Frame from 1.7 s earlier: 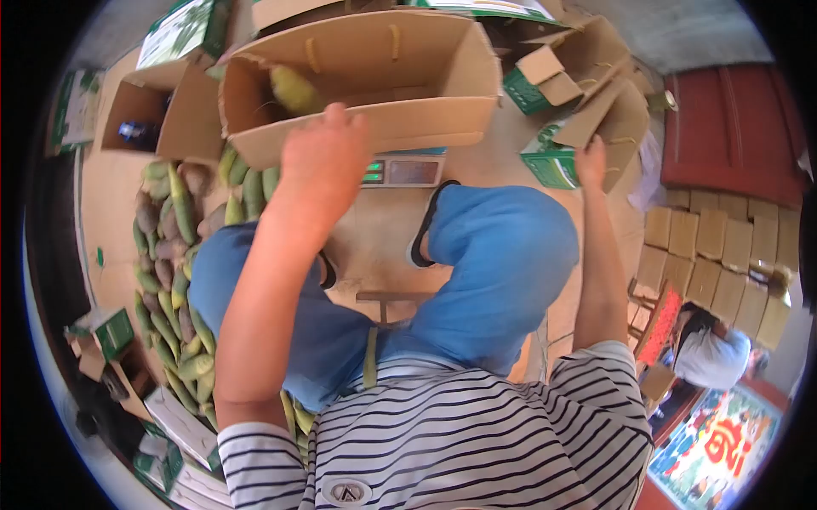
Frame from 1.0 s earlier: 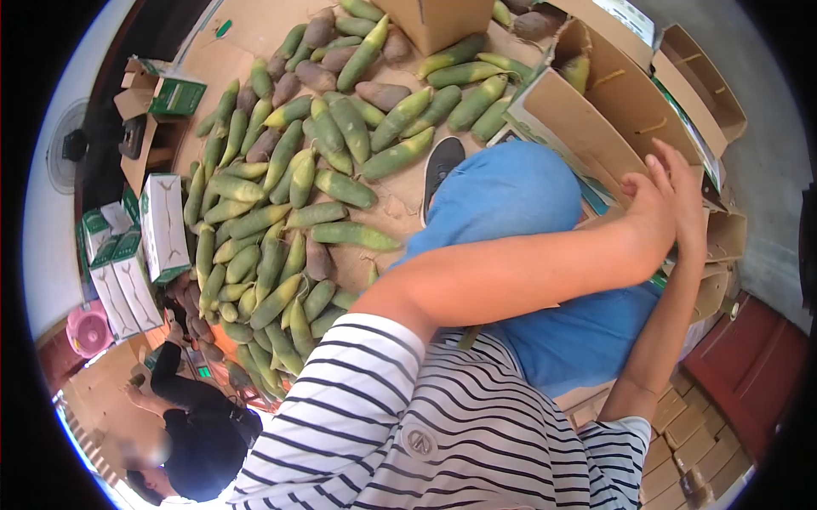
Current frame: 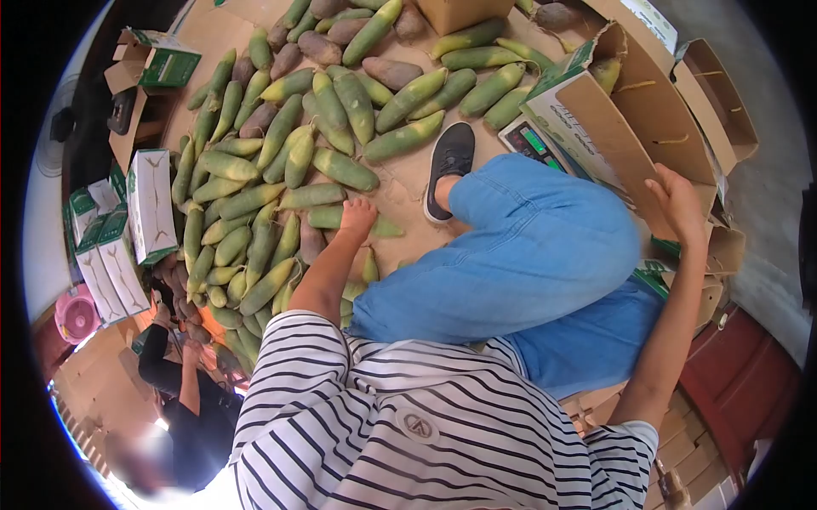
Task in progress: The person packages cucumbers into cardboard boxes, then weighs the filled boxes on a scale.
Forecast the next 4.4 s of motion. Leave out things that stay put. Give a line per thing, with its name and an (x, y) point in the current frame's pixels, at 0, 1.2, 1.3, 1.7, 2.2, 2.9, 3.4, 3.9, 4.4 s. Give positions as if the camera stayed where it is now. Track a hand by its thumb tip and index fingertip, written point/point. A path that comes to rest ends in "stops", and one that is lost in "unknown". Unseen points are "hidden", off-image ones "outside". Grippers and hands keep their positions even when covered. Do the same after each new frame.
cardboard box with yellow handles: (625, 127) (643, 119) (633, 119) (624, 121) (629, 121) (642, 127) (621, 123) (621, 122) (642, 127)
green cucumber: (299, 158) (299, 158) (299, 158) (283, 155) (319, 154) (696, 151) hidden hidden hidden
thick green cucumber: (345, 170) (345, 170) (345, 170) (345, 170) (345, 170) (345, 170) (345, 170) (355, 165) (554, 81)
left hand: (361, 229)/(369, 208) (589, 101)/(583, 81) (484, 99)/(475, 85) (327, 141)/(320, 131) (324, 160)/(328, 152) (600, 98)/(605, 78) (353, 181)/(346, 185) (356, 157)/(365, 169) (541, 150)/(520, 89)

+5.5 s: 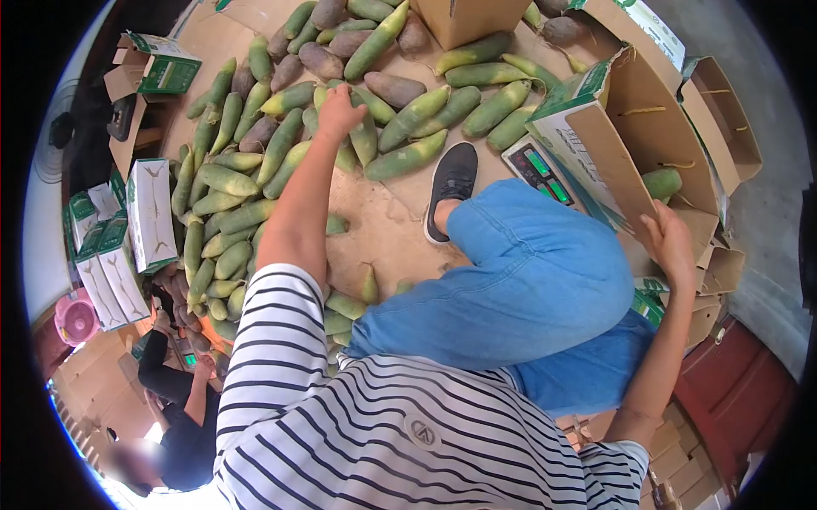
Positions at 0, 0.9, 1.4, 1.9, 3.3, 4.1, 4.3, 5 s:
cardboard box with yellow handles: (628, 147) (654, 166) (649, 164) (632, 153) (661, 169) (639, 158) (639, 156) (665, 171)
green cucumber: (360, 130) (403, 136) (646, 134) (646, 157) stops
long green cucumber: (406, 156) (406, 156) (406, 156) (412, 161) (626, 110) stops
green cucumber: (414, 117) (414, 117) (414, 117) (414, 117) (414, 117) (414, 117) (417, 113) (467, 122)
left hand: (363, 108)/(346, 86) (373, 157)/(346, 143) (487, 144)/(467, 128) (393, 192)/(378, 172) (641, 156)/(630, 106) (404, 162)/(388, 142) (405, 141)/(387, 119) (469, 169)/(460, 152)
right hand: (646, 217)/(654, 200) (646, 222)/(653, 207) (649, 222)/(655, 209) (647, 219)/(652, 201) (647, 223)/(653, 215) stops

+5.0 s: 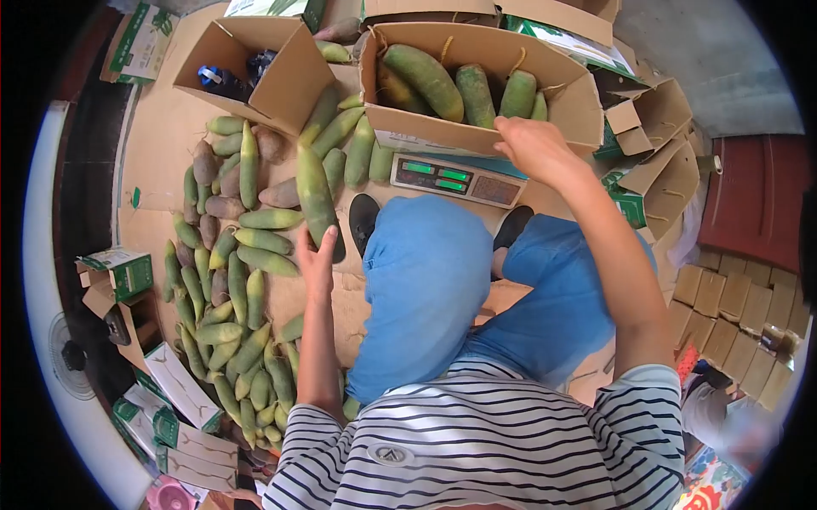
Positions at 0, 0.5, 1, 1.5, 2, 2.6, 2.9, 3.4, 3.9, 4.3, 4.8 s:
cardboard box with yellow handles: (479, 92) (497, 95) (522, 116) (515, 120) (505, 109) (497, 96) (500, 95) (498, 89) (495, 85) (525, 111) (618, 279)
green cucumber: (315, 194) (494, 96) hidden hidden hidden hidden hidden hidden hidden hidden hidden
left hand: (331, 228)/(323, 219) (448, 118)/(426, 59) (603, 101)/(604, 21) (454, 119)/(440, 87) (442, 122)/(439, 93) (441, 136)/(440, 118) (440, 134)/(450, 120) (452, 129)/(460, 119) (472, 131)/(475, 122) (494, 148)/(495, 138) (600, 302)/(601, 299)
right hand: (500, 146)/(509, 135) (512, 143)/(511, 131) (526, 136)/(539, 127) (541, 150)/(550, 137) (537, 148)/(546, 136) (543, 259)/(532, 249) outside (620, 99)/(598, 123) (530, 53)/(534, 34) (562, 81)/(565, 75) (648, 290)/(653, 283)

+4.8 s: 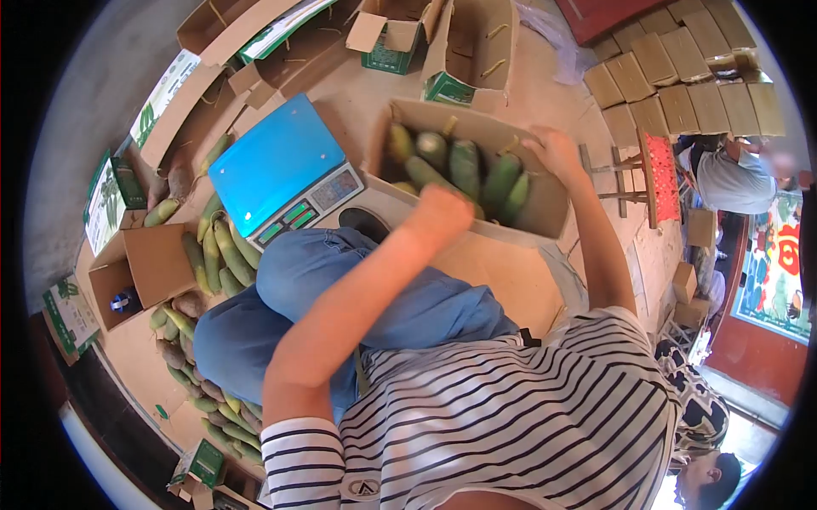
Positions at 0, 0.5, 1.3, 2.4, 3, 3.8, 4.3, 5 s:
cardboard box with yellow handles: (466, 172) (540, 174) (534, 172) (519, 200) stops
cardboard box with yellow handles: (470, 51) (470, 51) (470, 51) (423, 126) (282, 142) (239, 168) (210, 196) (196, 238)
left hand: (454, 215)/(454, 211) (336, 196)/(336, 181) (268, 204)/(256, 194) (241, 221)/(226, 215) (161, 213)/(147, 205) (186, 223)/(172, 223) (234, 219)/(222, 206) (228, 176)/(211, 168)
right hand: (525, 143)/(527, 131) (606, 162)/(609, 163) (527, 128)/(530, 113) (456, 86)/(455, 84) (242, 126)/(259, 127) (299, 174)/(295, 160) (261, 176)/(262, 166) (195, 233)/(184, 217)

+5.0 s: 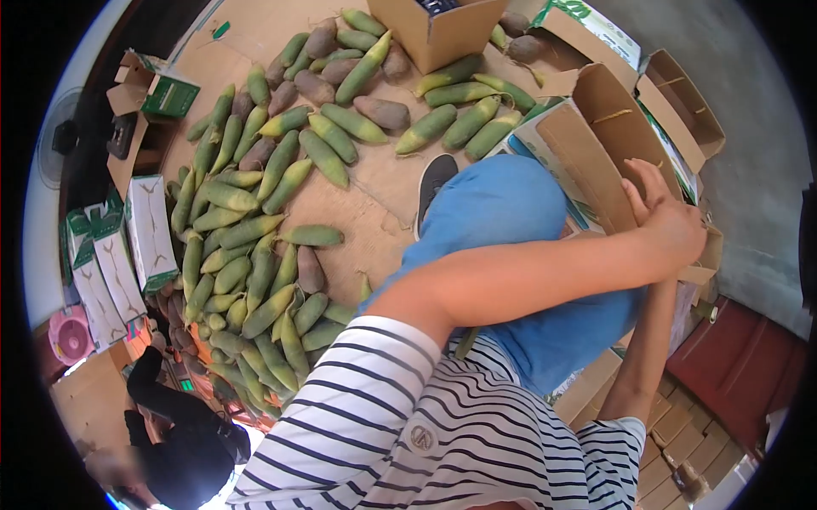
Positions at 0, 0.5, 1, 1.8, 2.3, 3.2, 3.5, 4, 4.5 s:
cardboard box with yellow handles: (600, 153) (578, 146) (578, 146) (603, 145) (599, 159) (593, 162) (603, 150) (614, 150) (592, 160)
short green cucumber: (311, 236) (311, 236) (314, 236) (511, 113) hidden hidden hidden hidden hidden
small yellow-green cucumber: (286, 268) (286, 268) (286, 268) (286, 268) (286, 268) (285, 286) (369, 193) (602, 141) hidden
left hand: (675, 230)/(678, 211) (739, 230)/(739, 201) (313, 239)/(314, 223) (501, 135)/(490, 71) (588, 156)/(592, 140) (293, 296)/(288, 281) (374, 208)/(359, 183) (587, 154)/(574, 120) (327, 251)/(317, 238)
right hand: (632, 177)/(638, 161) (524, 197)/(514, 172) (498, 200)/(485, 178) (601, 192)/(606, 175) (598, 191)/(599, 178) (595, 186)/(598, 178) (597, 186)/(603, 176) (598, 187)/(602, 178) (595, 181)/(600, 171)

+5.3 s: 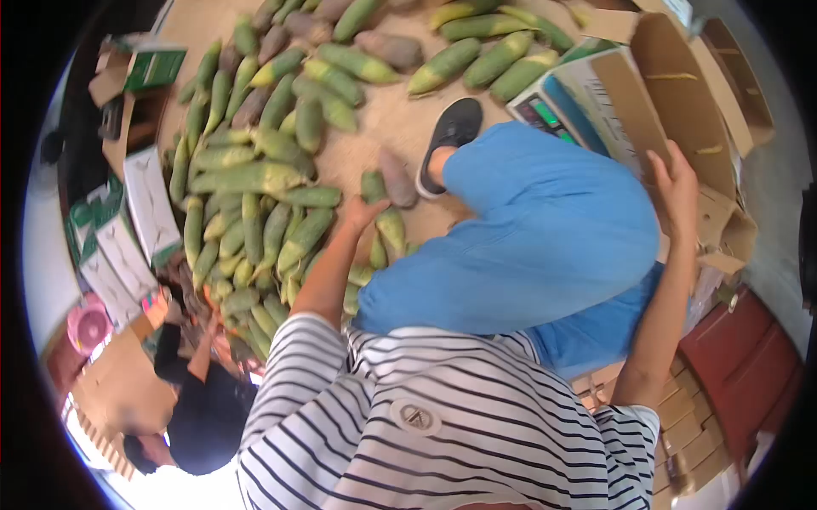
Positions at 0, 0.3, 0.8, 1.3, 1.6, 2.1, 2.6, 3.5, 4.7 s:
cardboard box with yellow handles: (654, 121) (671, 119) (675, 118) (650, 110) (657, 119) (679, 119) (675, 119) (651, 114) (666, 116)
long green cucumber: (383, 210) (372, 130) (683, 128) (671, 123) (664, 121) (655, 118) hidden hidden hidden
long pale green cucumber: (249, 178) (249, 178) (249, 178) (240, 181) (242, 179) (393, 107) (708, 149) hidden hidden
pale green cucumber: (283, 150) (283, 150) (283, 150) (283, 150) (283, 150) (283, 150) (283, 150) (283, 150) (671, 111)
left hand: (389, 205)/(372, 199) (380, 136)/(353, 118) (651, 127)/(619, 72) (273, 181)/(270, 166) (271, 183)/(271, 164) (408, 128)/(374, 96) (635, 108)/(609, 62) (302, 177)/(297, 188) (596, 110)/(573, 67)

